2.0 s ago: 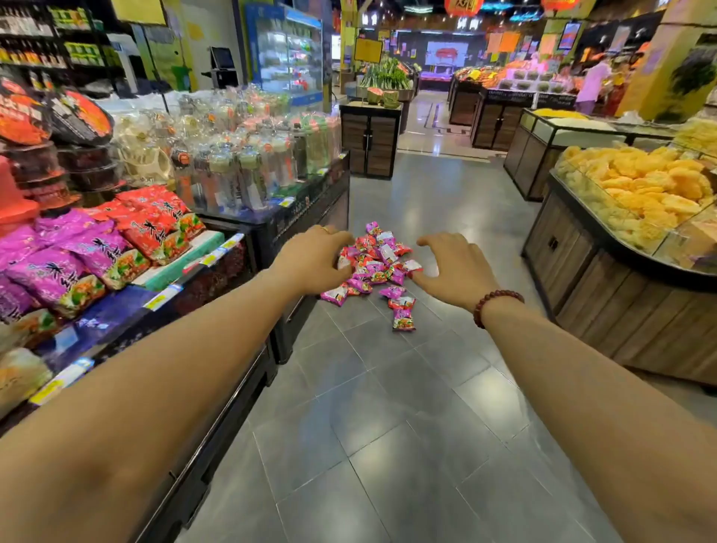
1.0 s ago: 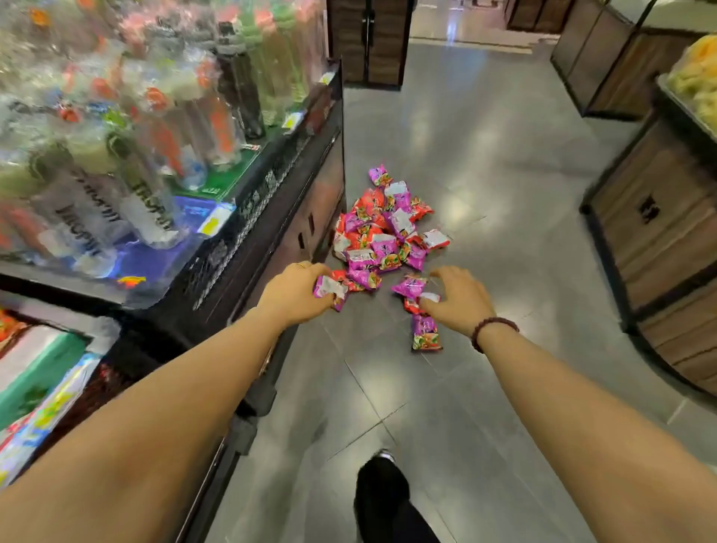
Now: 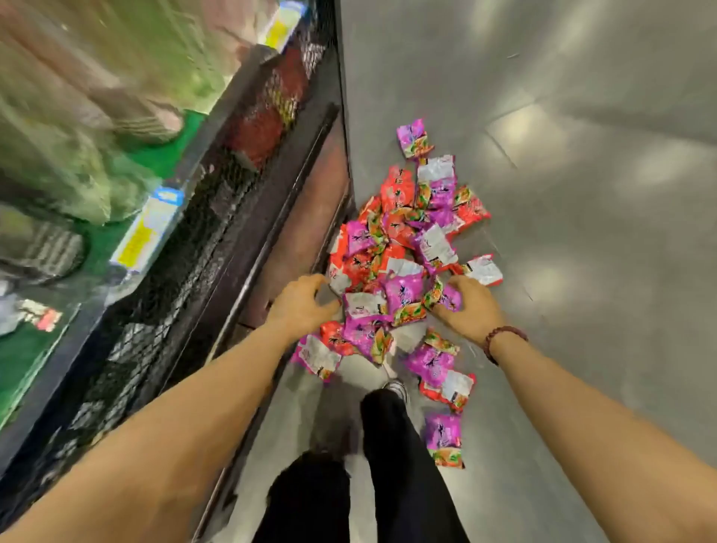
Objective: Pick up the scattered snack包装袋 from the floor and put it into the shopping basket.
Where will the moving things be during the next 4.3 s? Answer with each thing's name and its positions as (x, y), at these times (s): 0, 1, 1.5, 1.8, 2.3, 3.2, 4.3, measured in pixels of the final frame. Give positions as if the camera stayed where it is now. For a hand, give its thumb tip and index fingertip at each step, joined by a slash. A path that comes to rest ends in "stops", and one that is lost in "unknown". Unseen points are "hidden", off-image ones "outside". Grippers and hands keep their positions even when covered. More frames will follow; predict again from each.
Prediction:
purple noodle packet: (365, 307) (374, 308) (365, 302) (346, 295) (237, 492) hidden hidden
purple noodle packet: (404, 298) (401, 297) (405, 285) (401, 275) (300, 387) hidden hidden
left hand: (343, 304)/(329, 291) (374, 321)/(369, 292) (373, 293)/(358, 294) (341, 289)/(352, 293) (200, 504)/(239, 474) unknown
right hand: (433, 309)/(443, 293) (397, 306)/(410, 298) (401, 291)/(409, 286) (394, 275)/(409, 266) (306, 397)/(300, 373) unknown

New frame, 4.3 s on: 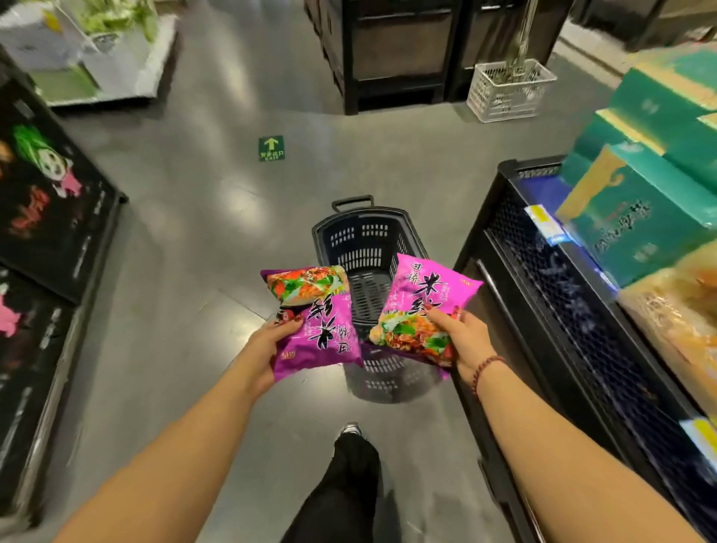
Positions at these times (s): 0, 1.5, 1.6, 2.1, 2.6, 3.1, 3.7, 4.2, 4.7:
purple noodle packet: (314, 318) (354, 262) (352, 265) (350, 232) hidden hidden hidden hidden hidden
purple noodle packet: (423, 310) (382, 262) stops
left hand: (307, 329)/(304, 324) (348, 264)/(345, 263) (347, 266)/(340, 266) (359, 244)/(359, 236) (377, 211)/(390, 201) (447, 328)/(480, 321) outside unknown
right hand: (424, 312)/(429, 310) (382, 258)/(383, 259) (379, 261)/(380, 261) (383, 241)/(387, 235) (408, 234)/(427, 227) (473, 392)/(516, 399) outside unknown

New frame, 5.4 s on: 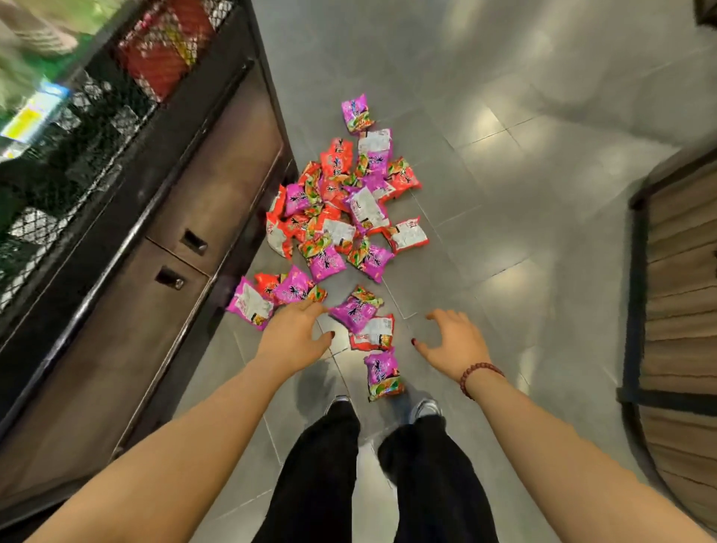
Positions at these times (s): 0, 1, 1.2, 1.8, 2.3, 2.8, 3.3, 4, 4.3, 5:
purple noodle packet: (383, 374) (385, 369) (389, 374) (352, 385) (240, 462) outside outside hidden hidden hidden
red noodle packet: (372, 333) (373, 332) (374, 338) (366, 337) (257, 383) outside outside hidden hidden hidden
left hand: (331, 333)/(325, 308) (375, 360)/(355, 358) (385, 364)/(367, 364) (347, 380)/(337, 384) (231, 473)/(222, 482) outside outside unknown
right hand: (415, 338)/(426, 315) (374, 324)/(375, 314) (369, 333)/(373, 320) (361, 336)/(365, 326) (253, 393)/(244, 383) outside outside unknown

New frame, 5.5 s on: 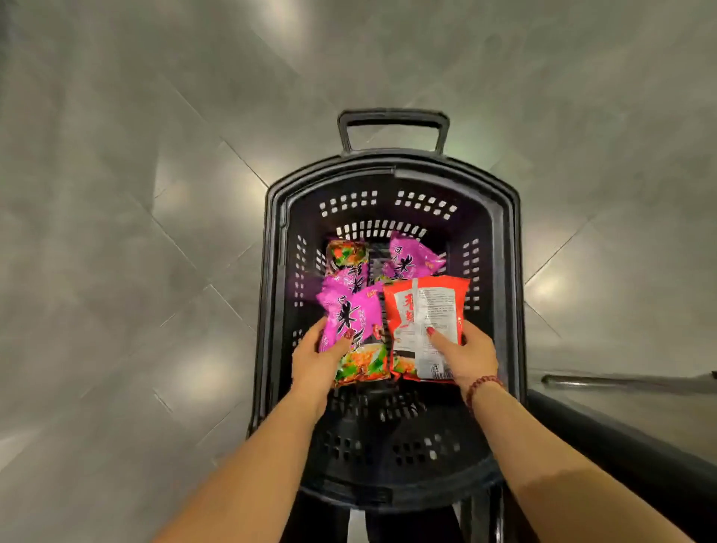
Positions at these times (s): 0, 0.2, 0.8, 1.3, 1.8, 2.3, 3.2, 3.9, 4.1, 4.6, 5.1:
purple noodle packet: (356, 333) (352, 330) (348, 316) (342, 333) (342, 333) hidden hidden hidden hidden hidden hidden
red noodle packet: (426, 328) (408, 327) (394, 321) (402, 336) (402, 336) hidden hidden hidden hidden hidden hidden
left hand: (351, 338)/(332, 318) (350, 333)/(333, 317) (351, 323)/(333, 302) (348, 358)/(363, 294) outside unknown
right hand: (424, 329)/(431, 324) (409, 326)/(414, 323) (399, 327)/(414, 314) (428, 374)/(454, 333) outside unknown

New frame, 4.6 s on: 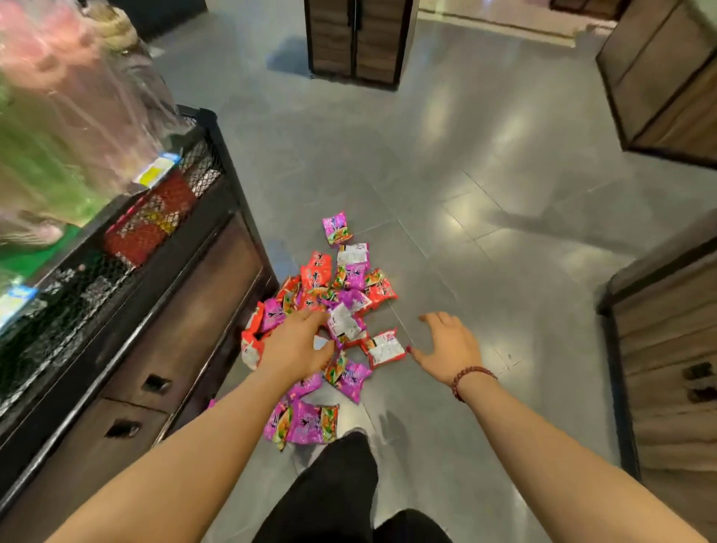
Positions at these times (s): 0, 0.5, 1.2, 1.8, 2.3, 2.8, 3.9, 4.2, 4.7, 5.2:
purple noodle packet: (345, 325) (345, 325) (345, 325) (339, 321) (342, 324) (361, 337) outside outside hidden hidden
purple noodle packet: (351, 300) (351, 300) (351, 300) (348, 299) (344, 304) (354, 296) outside outside outside hidden
left hand: (331, 345)/(325, 320) (345, 251)/(330, 245) (342, 269)/(324, 272) (346, 314)/(323, 327) (343, 316)/(333, 324) (352, 326)/(348, 338) outside outside unknown
right hand: (410, 345)/(421, 319) (404, 234)/(402, 220) (365, 228)/(359, 222) (339, 288)/(339, 283) (340, 303)/(332, 296) (350, 289)/(338, 286) outside outside unknown

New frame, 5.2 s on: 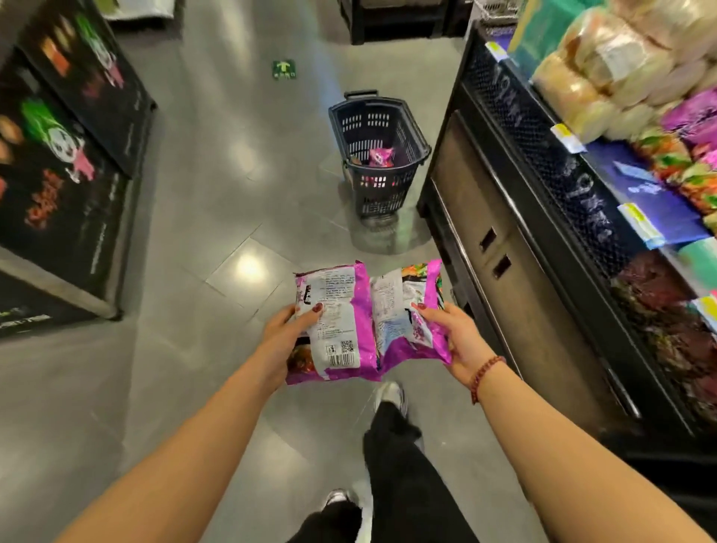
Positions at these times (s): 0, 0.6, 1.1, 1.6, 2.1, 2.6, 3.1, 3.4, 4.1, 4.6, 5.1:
purple noodle packet: (334, 322) (361, 154) (359, 95) (368, 99) (372, 146) (364, 189) (367, 194) (366, 195) (366, 195) hidden hidden
purple noodle packet: (409, 316) (410, 163) (401, 110) (404, 115) (397, 173) (391, 207) (390, 211) (385, 211) (385, 211) hidden hidden
left hand: (321, 312)/(317, 307) (354, 135)/(350, 139) (352, 72)/(350, 76) (364, 75)/(363, 76) (370, 124)/(372, 123) (368, 166)/(368, 167) (369, 173)/(372, 172) (377, 143)/(384, 142) (409, 82)/(425, 82) (450, 138)/(474, 139) (502, 265)/(533, 284)
right hand: (415, 316)/(416, 309) (415, 131)/(420, 157) (400, 75)/(402, 89) (403, 78)/(405, 90) (393, 141)/(398, 151) (391, 173)/(399, 187) (387, 181)/(398, 186) (392, 153)/(402, 153) (421, 94)/(439, 96) (456, 167)/(479, 179) (474, 309)/(493, 348)

